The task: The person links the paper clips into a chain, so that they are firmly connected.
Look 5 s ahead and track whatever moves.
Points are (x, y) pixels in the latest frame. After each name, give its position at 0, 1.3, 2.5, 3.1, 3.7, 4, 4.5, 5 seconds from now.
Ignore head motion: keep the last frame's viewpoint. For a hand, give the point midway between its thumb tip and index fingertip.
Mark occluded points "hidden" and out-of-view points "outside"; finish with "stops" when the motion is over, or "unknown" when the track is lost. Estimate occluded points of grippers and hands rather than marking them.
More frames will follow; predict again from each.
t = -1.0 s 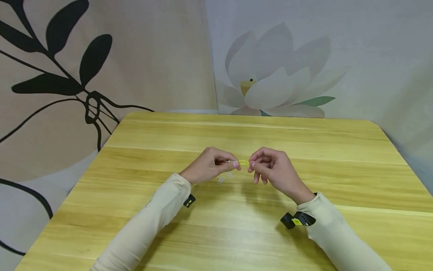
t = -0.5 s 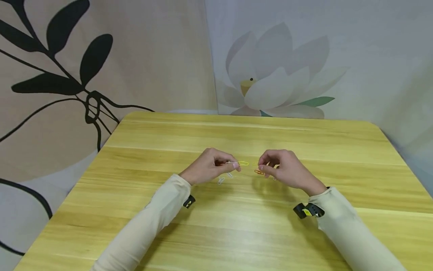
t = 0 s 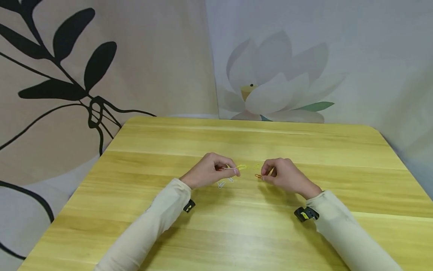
orange paper clip: (259, 176) (256, 178) (252, 173) stops
right hand: (258, 178) (255, 177) (246, 174) (247, 168) stops

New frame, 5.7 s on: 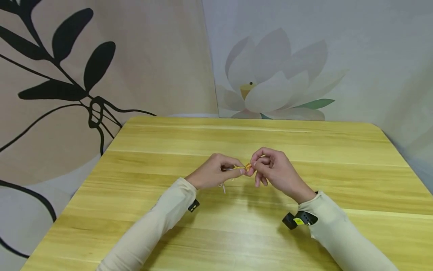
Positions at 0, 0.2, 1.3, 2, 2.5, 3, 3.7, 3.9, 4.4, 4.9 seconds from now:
white paper clip: hidden hidden hidden (275, 179) (275, 179) (275, 179) (273, 177) (275, 176) (273, 182) (265, 173)
right hand: (248, 163) (247, 164) (253, 164) (267, 174) (271, 176) (270, 178) (271, 177) (272, 178) (272, 184) (262, 175)

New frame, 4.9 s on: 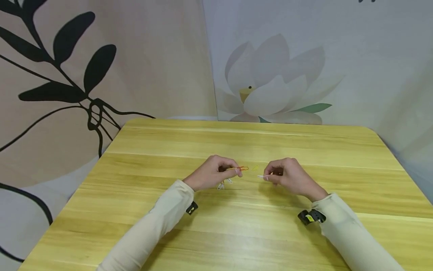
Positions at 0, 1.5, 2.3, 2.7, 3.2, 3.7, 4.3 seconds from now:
white paper clip: (263, 176) (252, 166) (249, 166) (248, 166) (249, 167) (251, 170) (248, 167)
right hand: (261, 179) (251, 168) (248, 168) (247, 169) (247, 169) (250, 171) (247, 167)

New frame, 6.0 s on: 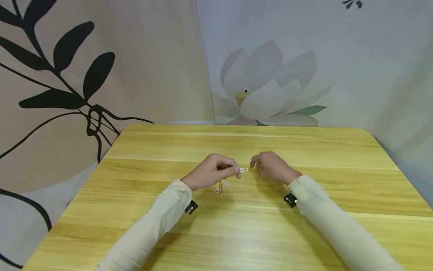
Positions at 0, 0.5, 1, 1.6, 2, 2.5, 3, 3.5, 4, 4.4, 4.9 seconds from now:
yellow paper clip: (255, 168) (255, 168) (254, 166) (251, 170) (252, 169) (250, 166) (248, 164) (246, 165) (245, 172) (244, 169) (244, 166)
right hand: (251, 170) (252, 171) (251, 171) (245, 169) (247, 170) (247, 168) (245, 167) (243, 169) (242, 172) (240, 170) (239, 169)

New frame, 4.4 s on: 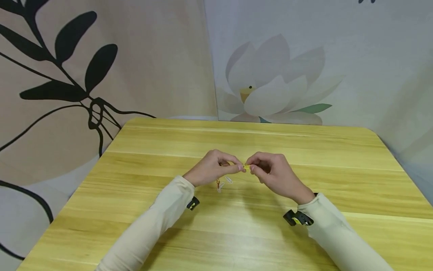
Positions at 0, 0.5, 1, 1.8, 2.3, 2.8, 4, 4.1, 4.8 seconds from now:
paper clip chain: (223, 175) (222, 172) (224, 172) (224, 176) (223, 174) (218, 168) stops
yellow paper clip: (247, 166) (247, 163) (248, 163) (246, 169) (246, 166) (237, 157) stops
left hand: (239, 169) (238, 165) (238, 165) (236, 170) (235, 167) (228, 160) stops
right hand: (243, 167) (242, 166) (243, 165) (246, 169) (247, 168) (244, 166) (227, 180) (226, 179) (224, 174)

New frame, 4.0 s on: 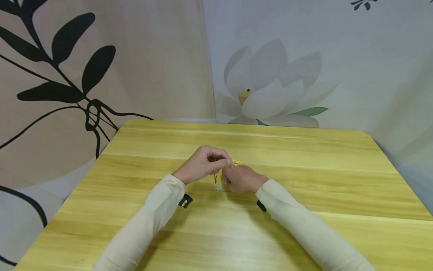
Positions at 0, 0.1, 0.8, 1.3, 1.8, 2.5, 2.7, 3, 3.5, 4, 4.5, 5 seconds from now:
paper clip chain: (217, 173) (218, 173) (215, 172) (217, 174) (217, 174) (218, 173) (219, 175) (219, 177) (219, 176) (218, 176) (211, 177) (209, 176)
white paper clip: (225, 183) (224, 182) (225, 176) (235, 178) (241, 172) (246, 161) (246, 160) (244, 157) (242, 160) (243, 161) (241, 162) (240, 157)
right hand: (225, 182) (224, 181) (222, 176) (231, 172) (237, 166) (242, 162) (243, 161) (241, 161) (240, 162) (240, 164) (237, 165) (226, 182)

